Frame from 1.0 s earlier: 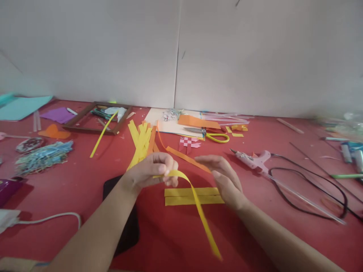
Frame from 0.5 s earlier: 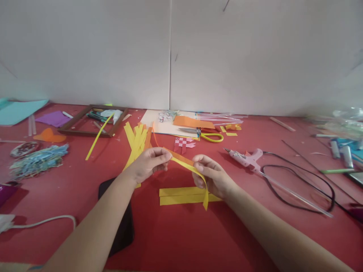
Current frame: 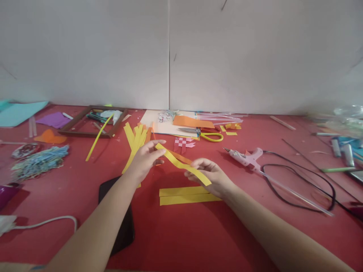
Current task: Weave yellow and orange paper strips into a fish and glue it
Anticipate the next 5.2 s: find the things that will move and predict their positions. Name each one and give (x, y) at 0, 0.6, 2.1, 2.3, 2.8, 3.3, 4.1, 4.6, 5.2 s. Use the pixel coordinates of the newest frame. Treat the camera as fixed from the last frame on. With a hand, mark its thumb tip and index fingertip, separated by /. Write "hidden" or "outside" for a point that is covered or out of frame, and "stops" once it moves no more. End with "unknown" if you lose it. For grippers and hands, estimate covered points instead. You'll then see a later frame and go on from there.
yellow paper strip: (183, 165) (185, 170) (187, 171) (185, 176) (185, 160) (184, 160) (183, 153) (182, 157) (200, 200)
left hand: (166, 149)/(164, 143) (185, 168)/(182, 153) (192, 181)/(196, 177) (189, 185)/(191, 165) (178, 157)/(177, 155) (179, 158)/(178, 157) (172, 149)/(169, 149) (171, 149)/(166, 153) (189, 181)/(183, 179)
right hand: (195, 172)/(195, 167) (184, 172)/(187, 169) unknown

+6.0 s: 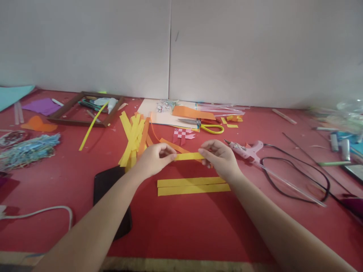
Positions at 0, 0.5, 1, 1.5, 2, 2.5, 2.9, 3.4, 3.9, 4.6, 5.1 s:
yellow paper strip: (188, 156) (182, 159) (177, 168) (171, 176) (172, 172) (170, 177) (169, 180) stops
yellow paper strip: (190, 181) (190, 181) (190, 181) (185, 183) (191, 179) (194, 163) (214, 145) (195, 166) (197, 158) (191, 157) (192, 153)
left hand: (177, 155)/(175, 155) (171, 148)/(171, 146) (171, 150)/(172, 149) (172, 155)/(175, 155) (168, 153)/(173, 155) (170, 155)/(176, 159) (174, 156)/(175, 157) (196, 168)/(196, 167) (184, 162)/(188, 160) (183, 159)/(184, 149) (179, 152)/(183, 149)
right hand: (198, 149)/(203, 149) (192, 164)/(192, 165) (184, 184)/(187, 178) (192, 176)/(191, 182) (196, 176)/(196, 175) (202, 164)/(196, 163) (212, 150)/(214, 150) (206, 154)/(201, 152) (206, 154)/(210, 147) (204, 154)/(208, 147) (208, 151)/(212, 144)

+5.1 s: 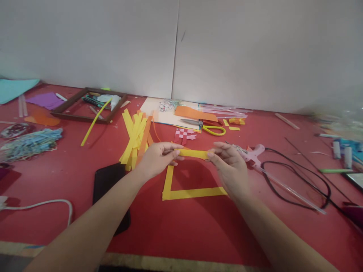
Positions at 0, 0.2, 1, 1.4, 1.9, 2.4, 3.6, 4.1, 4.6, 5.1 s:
yellow paper strip: (193, 153) (193, 153) (185, 174) (179, 189) (177, 183) (178, 188) (182, 189) (189, 179) (187, 176) (181, 175)
left hand: (180, 151)/(184, 149) (179, 151)/(184, 148) (181, 162)/(182, 165) (193, 177)/(190, 177) (192, 173)/(186, 178) (189, 177)/(186, 179) (194, 178)/(187, 179) (193, 162)/(188, 165) (171, 173)/(168, 166) (167, 169)/(168, 168)
right hand: (209, 152)/(214, 145) (209, 151)/(214, 146) (202, 162)/(208, 151) (194, 170)/(197, 154) (196, 167)/(196, 167) (191, 173)/(194, 175) (193, 170)/(195, 174) (189, 170)/(196, 164) (185, 174)/(187, 165) (183, 178)/(180, 177)

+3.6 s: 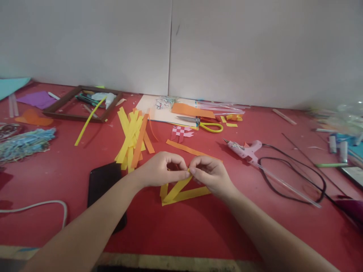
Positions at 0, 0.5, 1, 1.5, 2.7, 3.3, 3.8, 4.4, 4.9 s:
yellow paper strip: (164, 189) (164, 189) (165, 179) (166, 177) stops
yellow paper strip: (177, 188) (184, 177) (183, 174) (177, 173) stops
yellow paper strip: (195, 193) (195, 193) (195, 193) (195, 193) (204, 210) (192, 171) (190, 165) (183, 151) (185, 148)
left hand: (190, 176)/(183, 177) (189, 160)/(184, 163) (168, 171)/(164, 165) (163, 168)/(165, 167) (176, 156)/(173, 158) (187, 156)/(179, 152) (188, 152)/(180, 153) (186, 153)/(181, 151) (180, 142)/(181, 147)
right hand: (189, 168)/(191, 172) (185, 168)/(192, 162) (181, 172)/(184, 163) (180, 176)/(177, 175) (214, 202)/(205, 211) (182, 160)/(192, 161) (187, 172)/(182, 168) (190, 156)/(198, 168) (191, 151)/(200, 155)

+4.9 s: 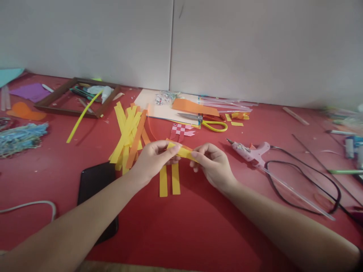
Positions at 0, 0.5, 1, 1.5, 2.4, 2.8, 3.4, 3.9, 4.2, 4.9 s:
yellow paper strip: (184, 152) (184, 147) (187, 146) (187, 154) (180, 179) (183, 185) (182, 191) (180, 193) (177, 178) (192, 177)
left hand: (179, 143)/(180, 148) (175, 143)/(170, 134) (177, 146)/(173, 144) (175, 158)/(180, 149) (187, 168)/(183, 170) (190, 170)/(183, 175) (189, 178)/(183, 178) (188, 174)/(184, 177) (182, 158)/(176, 164) (171, 153)/(173, 151)
right hand: (191, 153)/(201, 158) (197, 146)/(202, 142) (204, 141)/(208, 142) (202, 142)/(207, 142) (193, 155)/(193, 158) (191, 159)/(190, 163) (187, 166)/(191, 170) (187, 168)/(191, 171) (192, 161)/(196, 165) (194, 162)/(194, 164)

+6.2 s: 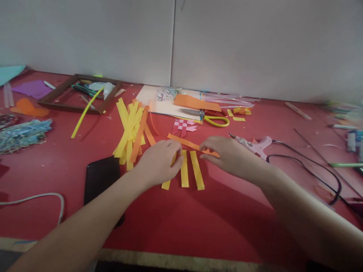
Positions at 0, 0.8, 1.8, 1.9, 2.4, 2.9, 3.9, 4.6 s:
yellow paper strip: (167, 184) (174, 169) (178, 170) stops
orange paper strip: (193, 146) (194, 138) (184, 159) (186, 164) (188, 143) (192, 149) (161, 143) (160, 153)
left hand: (180, 157)/(177, 157) (177, 156)/(173, 152) (171, 139)/(175, 127) (186, 154)/(187, 150) (183, 150)/(179, 148) (191, 154)/(188, 151) (165, 138)/(165, 139) (162, 150)/(160, 153)
right hand: (200, 155)/(201, 155) (204, 144)/(204, 143) (193, 158)/(189, 158) (192, 164)/(188, 164) (199, 139)/(202, 138) (195, 150)/(196, 150) (198, 139)/(198, 140) (179, 167)/(176, 149)

